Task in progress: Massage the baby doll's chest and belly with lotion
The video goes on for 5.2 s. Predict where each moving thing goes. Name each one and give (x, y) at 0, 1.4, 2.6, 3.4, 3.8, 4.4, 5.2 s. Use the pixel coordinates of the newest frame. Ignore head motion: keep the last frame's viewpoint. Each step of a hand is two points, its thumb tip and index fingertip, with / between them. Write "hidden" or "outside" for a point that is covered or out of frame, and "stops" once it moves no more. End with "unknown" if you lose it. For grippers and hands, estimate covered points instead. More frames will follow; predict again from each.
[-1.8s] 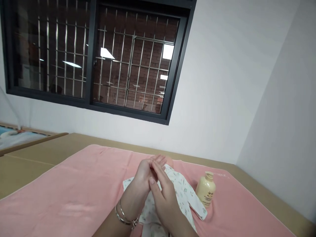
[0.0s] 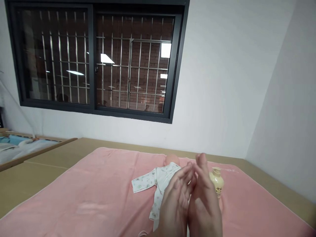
baby doll in white patterned pajamas: (167, 184) (167, 184) (177, 198) (178, 197) (176, 196) (175, 193) (175, 194)
left hand: (182, 177)/(189, 167) (171, 161)/(172, 149) (167, 172)/(164, 164) (175, 175)/(174, 167) (172, 174)/(168, 168) (172, 171)/(174, 167) (172, 173)/(171, 166)
right hand: (191, 188)/(191, 162) (168, 178)/(166, 155) (173, 174)/(175, 167) (177, 172)/(177, 169) (179, 172)/(178, 171) (177, 174)/(178, 167) (176, 174)/(176, 167)

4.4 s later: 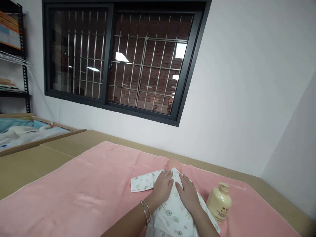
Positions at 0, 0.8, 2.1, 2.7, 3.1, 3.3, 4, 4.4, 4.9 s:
left hand: (172, 179)/(175, 174) (172, 180)/(172, 172) (173, 179)/(175, 177) (171, 180)/(167, 173) (171, 180)/(166, 173) (170, 180)/(166, 173) (170, 180)/(171, 173) (170, 180)/(170, 176) (170, 179)/(172, 178)

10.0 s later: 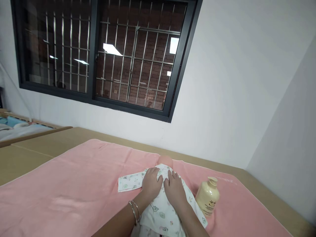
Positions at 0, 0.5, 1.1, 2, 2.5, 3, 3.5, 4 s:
baby doll in white patterned pajamas: (163, 199) (163, 199) (163, 200) (159, 206) (158, 207) (157, 205) (159, 199) (158, 200)
left hand: (160, 175)/(160, 169) (160, 175)/(160, 169) (160, 175)/(160, 169) (156, 171)/(159, 167) (156, 172)/(159, 168) (159, 173)/(158, 167) (158, 170)/(159, 165) (193, 170)/(200, 174)
right hand: (168, 178)/(169, 171) (168, 179)/(170, 170) (168, 178)/(169, 170) (164, 179)/(163, 170) (164, 181)/(162, 171) (163, 181)/(163, 170) (182, 196)/(180, 175) (209, 186)/(206, 181)

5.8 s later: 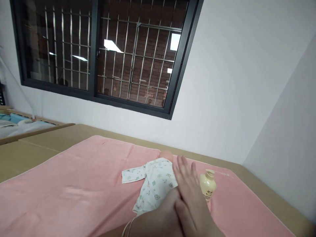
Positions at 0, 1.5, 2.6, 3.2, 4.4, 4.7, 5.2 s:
right hand: (171, 195)/(172, 166) (185, 174)/(172, 161) (168, 174)/(171, 166) (163, 174)/(161, 165) (163, 177)/(161, 166) (167, 174)/(166, 165) (166, 176)/(161, 165)

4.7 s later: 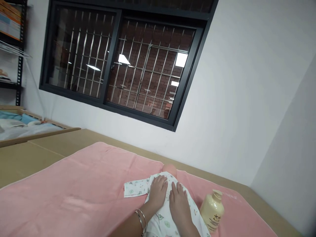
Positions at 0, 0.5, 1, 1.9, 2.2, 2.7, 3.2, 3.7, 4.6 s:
right hand: (171, 191)/(170, 180) (170, 193)/(165, 180) (174, 187)/(172, 181) (173, 185)/(172, 178) (171, 190)/(170, 183) (171, 188)/(170, 181) (172, 187)/(169, 178) (172, 186)/(172, 178) (171, 189)/(172, 180)

